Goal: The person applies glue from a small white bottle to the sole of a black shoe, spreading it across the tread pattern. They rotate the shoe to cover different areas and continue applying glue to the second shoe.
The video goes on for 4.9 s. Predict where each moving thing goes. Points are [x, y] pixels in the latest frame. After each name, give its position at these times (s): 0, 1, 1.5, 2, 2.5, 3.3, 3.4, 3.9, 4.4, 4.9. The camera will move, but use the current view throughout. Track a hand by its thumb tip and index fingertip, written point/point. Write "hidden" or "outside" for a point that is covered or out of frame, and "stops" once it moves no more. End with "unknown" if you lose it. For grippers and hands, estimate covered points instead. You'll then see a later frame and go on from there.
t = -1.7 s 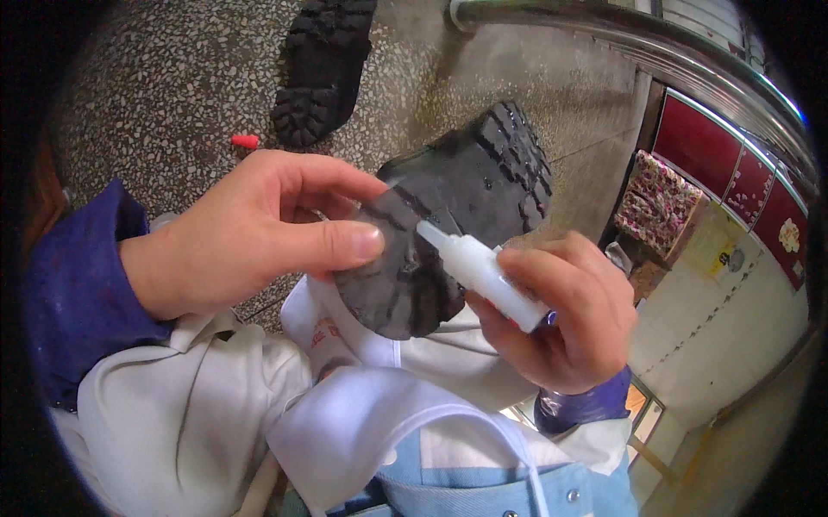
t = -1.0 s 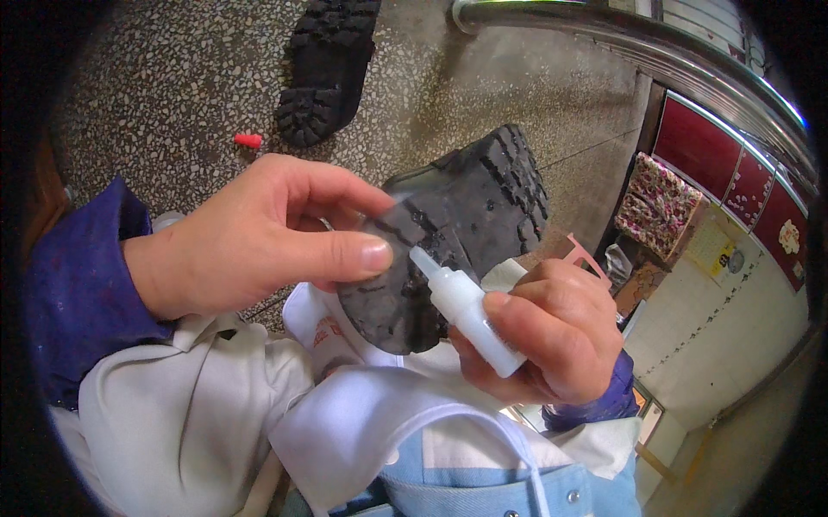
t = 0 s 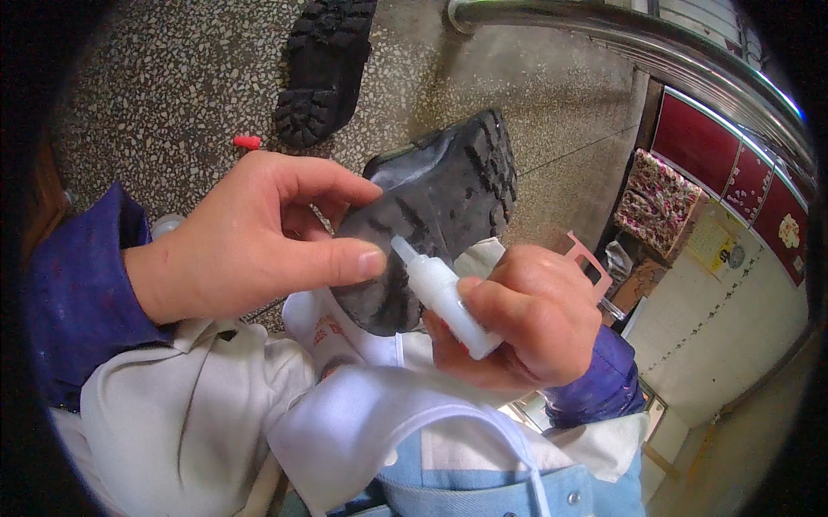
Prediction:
black shoe: [430, 215] [432, 228] [437, 233] [445, 236] [454, 229] [453, 239] stops
small white glue bottle: [445, 297] [476, 294] [491, 283] [545, 270] [540, 253] [498, 280] [492, 284] [506, 281] [580, 271] [488, 295]
left hand: [369, 267]/[382, 207] [365, 257]/[382, 216] [364, 263]/[385, 220] [358, 263]/[381, 222] [368, 250]/[392, 216] [365, 251]/[390, 229] [365, 253]/[389, 230] [364, 254]/[389, 231] [363, 250]/[389, 224] [368, 252]/[394, 229]
right hand: [434, 308]/[462, 289] [454, 324]/[483, 289] [463, 322]/[473, 290] [515, 318]/[569, 260] [515, 299]/[565, 236] [487, 299]/[521, 267] [485, 304]/[515, 276] [481, 315]/[504, 281] [538, 315]/[604, 259] [473, 329]/[513, 278]

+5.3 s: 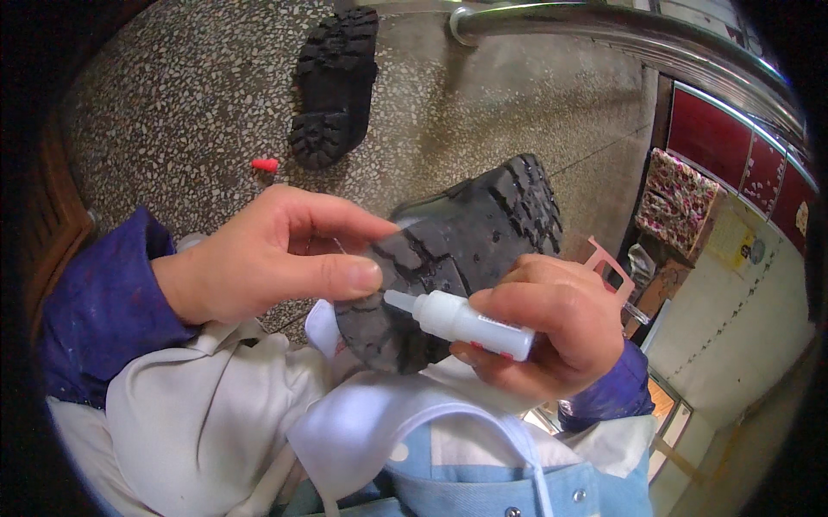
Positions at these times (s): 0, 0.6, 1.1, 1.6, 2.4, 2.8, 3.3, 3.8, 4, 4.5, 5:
black shoe: [450, 255] [442, 247] [439, 256] [437, 261] [452, 257] [460, 241] [459, 237] [455, 239] [456, 236] [459, 229] [463, 231]
small white glue bottle: [461, 322] [460, 303] [446, 330] [448, 328] [553, 310] [555, 313] [504, 328] [525, 295] [585, 304] stops
left hand: [374, 283]/[398, 247] [373, 276]/[398, 236] [367, 280]/[395, 245] [365, 282]/[390, 248] [364, 274]/[389, 247] [367, 268]/[397, 234] [369, 255]/[401, 229] [365, 256]/[394, 232] [366, 255]/[397, 227] [365, 254]/[399, 219] [367, 261]/[398, 222]
right hand: [458, 344]/[477, 309] [451, 330]/[475, 305] [460, 357]/[461, 319] [465, 354]/[461, 326] [513, 375]/[589, 293] [515, 361]/[596, 288] [493, 358]/[516, 316] [502, 334]/[538, 286] [534, 352]/[614, 280] [539, 362]/[633, 290] [538, 361]/[627, 286]

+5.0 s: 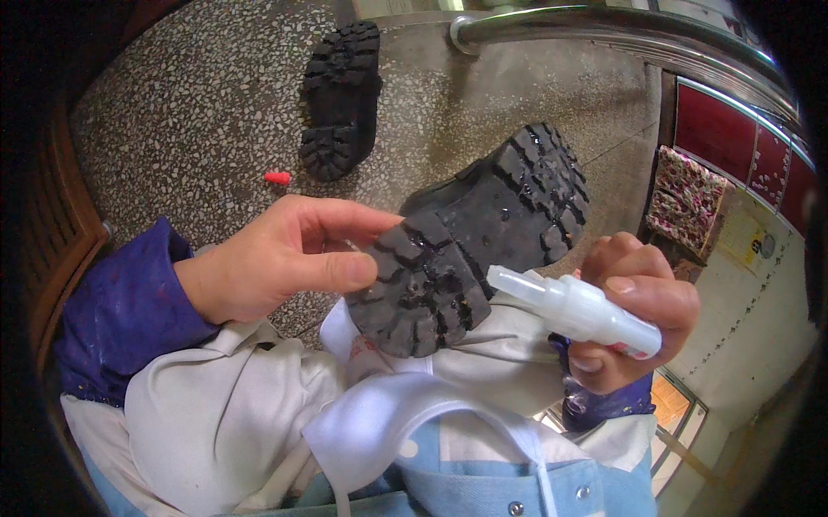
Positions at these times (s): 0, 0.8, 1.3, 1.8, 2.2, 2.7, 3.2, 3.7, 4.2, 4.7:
black shoe: [466, 239] [485, 231] [492, 224] [498, 224] [504, 228] [542, 254] [541, 253] [546, 249] [538, 248] [517, 239]
small white glue bottle: [577, 310] [646, 298] [720, 287] [719, 291] [739, 210] [652, 140] [650, 140] [658, 142] [654, 141] [646, 135]
left hand: [375, 269]/[405, 232] [369, 277]/[402, 226] [367, 279]/[394, 225] [368, 284]/[388, 229] [363, 296]/[385, 237] [357, 298]/[378, 258] [358, 290]/[378, 256] [361, 286]/[384, 243] [359, 269]/[379, 243] [353, 242]/[376, 229]
right hand: [535, 360]/[616, 287] [601, 366]/[684, 283] [711, 357]/[737, 280] [700, 363]/[737, 283] [749, 253]/[739, 206] [671, 161]/[639, 138] [677, 165]/[638, 139] [684, 164]/[647, 138] [674, 162]/[648, 148] [673, 156]/[644, 140]

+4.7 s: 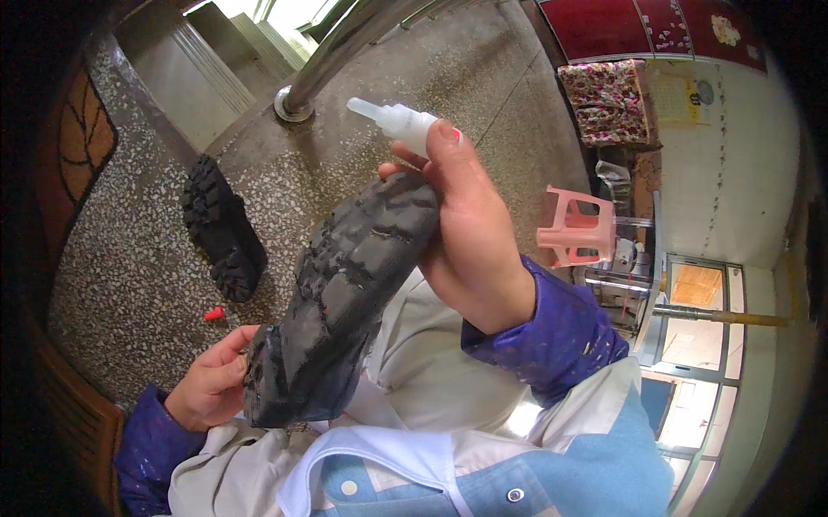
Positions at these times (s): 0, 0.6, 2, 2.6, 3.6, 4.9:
black shoe: [339, 302] [341, 281] [330, 299] [310, 330] [303, 333] [304, 335]
small white glue bottle: [402, 124] [417, 119] [439, 123] [403, 137] [390, 141] [389, 139]
left hand: [248, 357]/[273, 333] [236, 352]/[236, 306] [235, 364]/[238, 318] [247, 376]/[255, 349] [248, 377]/[257, 351] [248, 369]/[258, 355]
right hand: [445, 120]/[410, 127] [464, 116]/[397, 137] [468, 123]/[412, 145] [432, 132]/[380, 160] [423, 135]/[365, 166] [421, 130]/[364, 160]

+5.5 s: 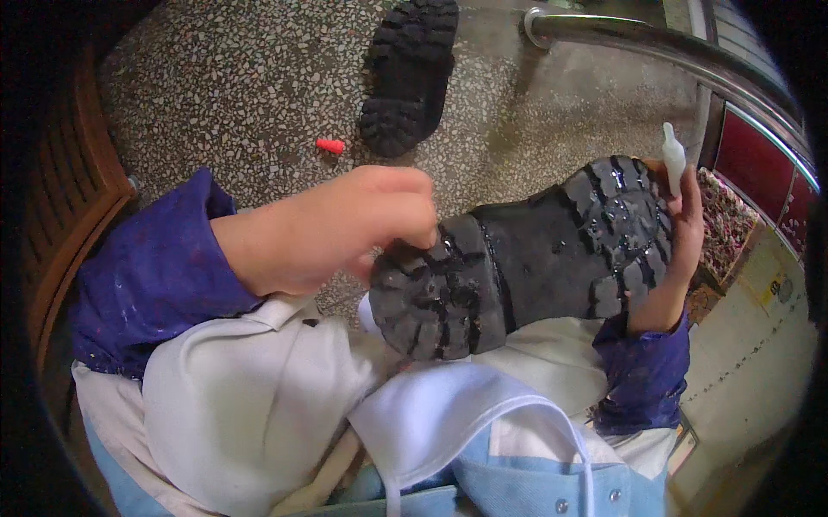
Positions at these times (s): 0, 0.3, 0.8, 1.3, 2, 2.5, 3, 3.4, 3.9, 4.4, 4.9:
black shoe: [528, 258] [527, 265] [525, 271] [550, 246] [545, 235] [538, 230] [528, 186] [519, 160] [529, 150] stops
black shoe: [409, 78] [409, 78] [409, 78] [409, 78] [409, 78] [409, 78] [409, 78] [409, 78] [408, 75] [515, 119] [565, 203]
small white glue bottle: [673, 158] [669, 158] [677, 160] [702, 165] [701, 165] [695, 156] [663, 142] [581, 94] [585, 99] [624, 68] [666, 154]
left hand: [433, 236]/[431, 235] [440, 225]/[431, 239] [447, 234]/[431, 255] [429, 280]/[457, 216] [425, 290]/[447, 203] [418, 275]/[440, 194] [396, 253]/[430, 146] [449, 169]/[445, 166] [406, 153]/[328, 120] [465, 202]/[410, 89] [510, 219]/[496, 170]
right hand: [692, 177]/[659, 155] [687, 171]/[652, 155] [692, 172]/[657, 152] [711, 180]/[684, 158] [715, 181]/[680, 161] [709, 169]/[671, 152] [675, 151]/[642, 134] [595, 100]/[563, 94] [601, 102]/[586, 91] [650, 90]/[618, 56] [676, 168]/[666, 144]

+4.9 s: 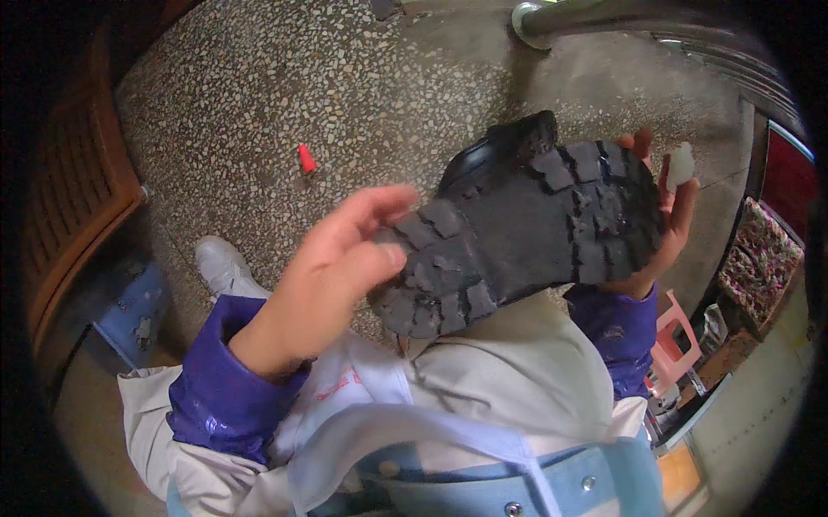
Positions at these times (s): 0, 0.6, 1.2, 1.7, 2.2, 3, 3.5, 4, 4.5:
black shoe: [520, 237] [522, 272] [514, 282] [521, 280] [506, 277] [493, 285] [505, 264] stops
small white glue bottle: [681, 165] [691, 197] [651, 173] [677, 184] [627, 163] [599, 157] [649, 163] [653, 164] [655, 166]
left hand: [400, 258]/[414, 195] [418, 292]/[433, 263] [419, 303]/[432, 282] [410, 306]/[433, 281] [413, 274]/[436, 264] [423, 275]/[427, 269] [380, 284]/[435, 252] [379, 296]/[439, 254] [388, 290]/[442, 256]
right hand: [697, 186]/[678, 149] [707, 222]/[689, 184] [670, 189]/[640, 160] [697, 207]/[668, 165] [645, 175]/[615, 154] [617, 166]/[587, 148] [669, 181]/[639, 152] stops

